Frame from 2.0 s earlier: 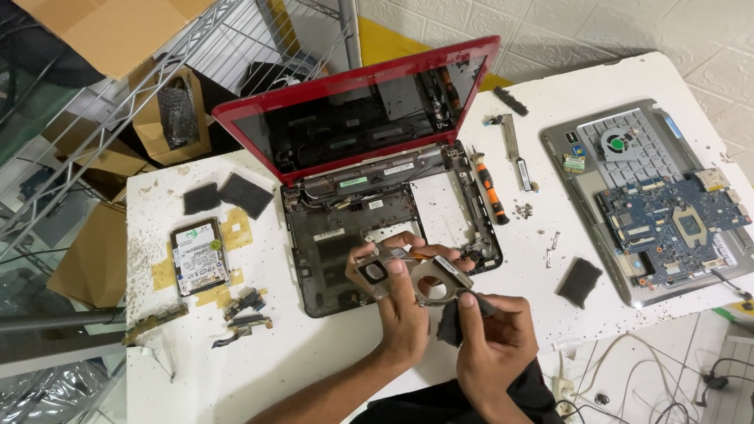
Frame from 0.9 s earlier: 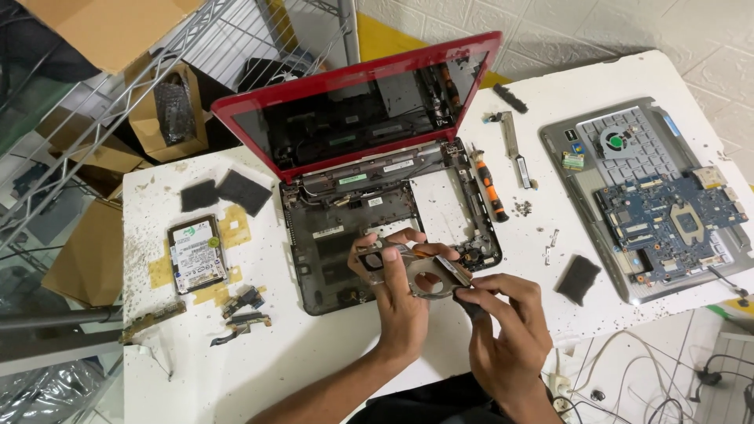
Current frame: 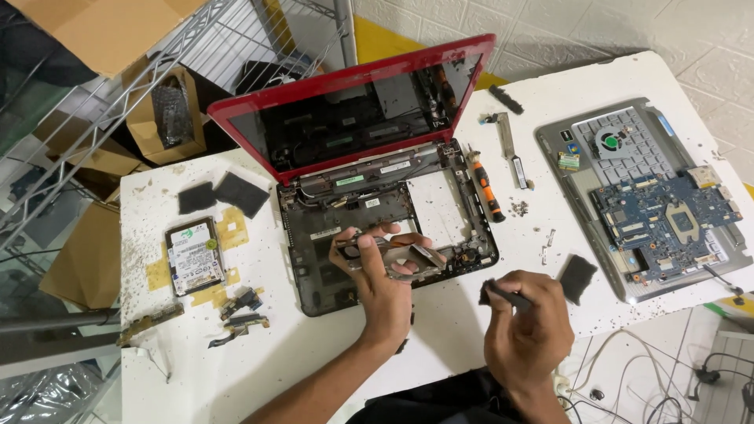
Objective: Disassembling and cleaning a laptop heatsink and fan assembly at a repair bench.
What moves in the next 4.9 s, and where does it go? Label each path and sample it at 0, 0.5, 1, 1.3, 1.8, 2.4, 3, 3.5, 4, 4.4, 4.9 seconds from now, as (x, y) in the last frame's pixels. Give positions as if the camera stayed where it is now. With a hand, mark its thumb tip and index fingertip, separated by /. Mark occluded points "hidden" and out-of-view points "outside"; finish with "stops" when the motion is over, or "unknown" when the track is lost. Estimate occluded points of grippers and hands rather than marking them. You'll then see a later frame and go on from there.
metal heatsink with copper pipe: (398, 256) (409, 265) stops
black scouring pad: (502, 296) (454, 305) (465, 308) (461, 308) (458, 309) (456, 303) (462, 305) (463, 302) (457, 296) (455, 299) (452, 303)
left hand: (365, 238)/(369, 232) (373, 244)/(414, 244) (377, 243)/(421, 243) (375, 239)/(410, 238) (379, 242)/(384, 242) (376, 245)/(373, 242) (371, 242)/(413, 247) (377, 242)/(391, 241) (375, 242)/(381, 246) (375, 242)/(382, 246) (378, 251)/(373, 245)
right hand: (502, 285)/(505, 285) (457, 291)/(468, 283) (472, 294)/(476, 289) (468, 290)/(473, 283) (470, 295)/(474, 293) (451, 284)/(442, 286) (473, 284)/(452, 287) (475, 285)/(454, 287) (461, 283)/(458, 286) (452, 283)/(453, 286) (460, 286)/(465, 283)

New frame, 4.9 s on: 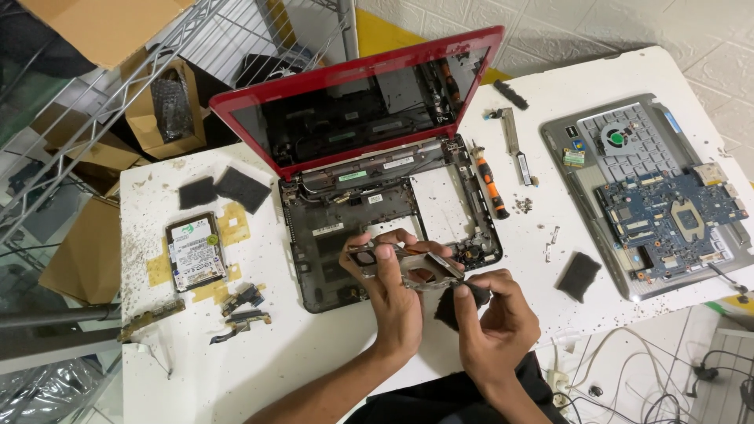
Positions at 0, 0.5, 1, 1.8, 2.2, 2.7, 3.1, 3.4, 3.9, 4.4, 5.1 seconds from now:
metal heatsink with copper pipe: (416, 264) (412, 262) (419, 254) (440, 272) (444, 260) (454, 265) (448, 255) (489, 247) (436, 280) (409, 271) (410, 277)
black scouring pad: (457, 303) (476, 290) (500, 295) (489, 299) (502, 283) (477, 311) (489, 310) (544, 290) (502, 283) (466, 287) (448, 284)
left hand: (382, 249)/(377, 242) (379, 239)/(378, 236) (409, 235)/(390, 210) (493, 325)/(457, 221) (492, 313)/(454, 209) (454, 295)/(460, 223) (467, 287)/(428, 208) (502, 339)/(416, 234) (420, 267)/(461, 245) (383, 238)/(426, 226) (385, 239)/(433, 231)
right hand: (465, 285)/(470, 282) (469, 285)/(480, 279) (494, 290)/(490, 281) (463, 292)/(457, 289) (501, 280)/(495, 277) (455, 302)/(471, 299) (456, 288)/(465, 282) (522, 265)/(521, 258) (467, 279)/(455, 260) (457, 276)/(462, 267) (467, 295)/(438, 279)

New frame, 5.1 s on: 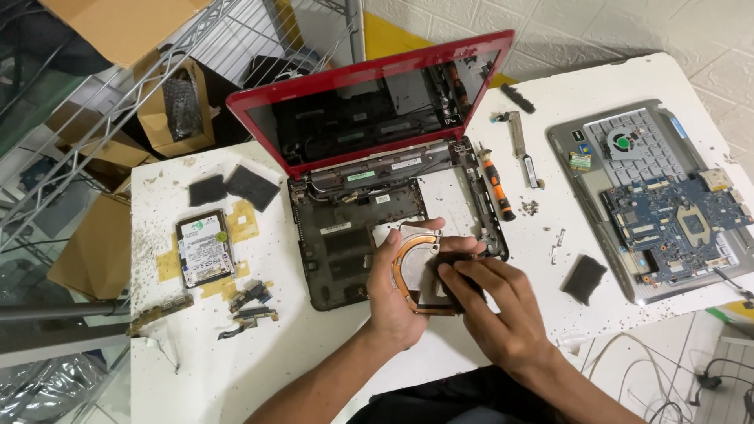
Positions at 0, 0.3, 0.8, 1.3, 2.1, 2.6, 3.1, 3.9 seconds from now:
metal heatsink with copper pipe: (419, 270) (415, 268) (417, 264) (419, 259) (415, 260) (394, 255) (404, 253) (422, 260)
black scouring pad: (457, 277) (435, 284) (438, 278) (427, 288) (440, 270) (426, 264) (410, 276) (438, 272)
left hand: (395, 232)/(442, 225) (393, 229)/(442, 228) (398, 225)/(446, 223) (398, 224)/(447, 224) (393, 225)/(439, 218) (358, 233)/(405, 209) (368, 237)/(414, 213) (402, 223)/(447, 227)
right hand: (476, 288)/(447, 272) (454, 292)/(435, 278) (464, 276)/(431, 285) (443, 304)/(419, 292) (458, 274)/(441, 266) (443, 269)/(425, 257) (472, 293)/(431, 260) (461, 286)/(436, 271)

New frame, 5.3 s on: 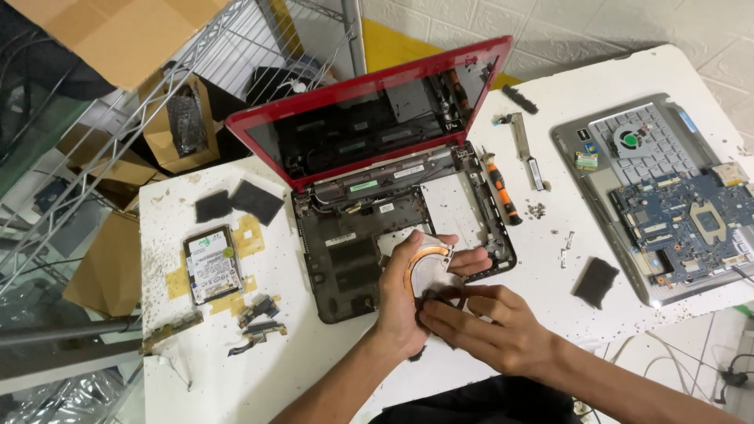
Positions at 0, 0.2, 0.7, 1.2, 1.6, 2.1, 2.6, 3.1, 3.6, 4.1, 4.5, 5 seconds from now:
metal heatsink with copper pipe: (429, 271) (428, 272) (426, 274) (418, 278) (405, 274) (403, 274) (402, 272) (404, 275) (410, 277) (416, 284) stops
black scouring pad: (438, 305) (437, 303) (441, 302) (441, 278) (421, 292) (430, 278) (434, 285) (427, 279) (447, 276) (455, 286) (459, 290) (457, 293)
left hand: (416, 232)/(456, 241) (417, 233)/(454, 236) (413, 235)/(453, 238) (391, 255)/(431, 237) (373, 261)/(413, 234) (368, 253)/(406, 229) (364, 253)/(412, 231) (369, 253)/(414, 231) (373, 250)/(418, 235) (378, 256)/(429, 244) (371, 261)/(420, 246) (374, 263)/(426, 249)
right hand: (446, 324)/(425, 314) (440, 326)/(423, 318) (440, 316)/(432, 311) (471, 278)/(443, 276) (447, 282)/(429, 280) (448, 283)/(428, 275) (439, 302)/(429, 285) (443, 308)/(418, 290) (470, 287)/(444, 273) (482, 292)/(446, 275) (496, 294)/(455, 282) (495, 299)/(452, 284)

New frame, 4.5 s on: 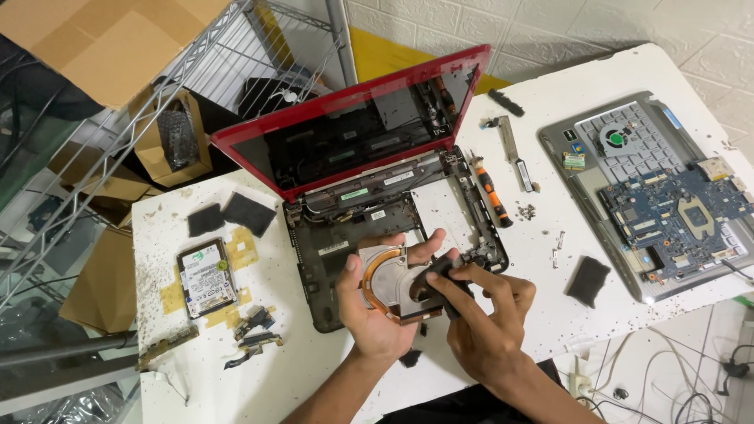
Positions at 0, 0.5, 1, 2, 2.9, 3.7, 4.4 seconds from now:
black scouring pad: (443, 284) (441, 287) (445, 284) (449, 312) (439, 307) (419, 308) (428, 307)
left hand: (355, 259)/(402, 242) (357, 260)/(407, 244) (362, 263)/(416, 245) (353, 259)/(405, 240) (342, 253)/(392, 233) (352, 259)/(400, 239) (338, 261)/(386, 235)
right hand: (480, 286)/(438, 276) (479, 292)/(435, 278) (477, 304)/(438, 276) (495, 328)/(437, 307) (484, 320)/(427, 301) (456, 317)/(406, 301) (465, 318)/(411, 300)

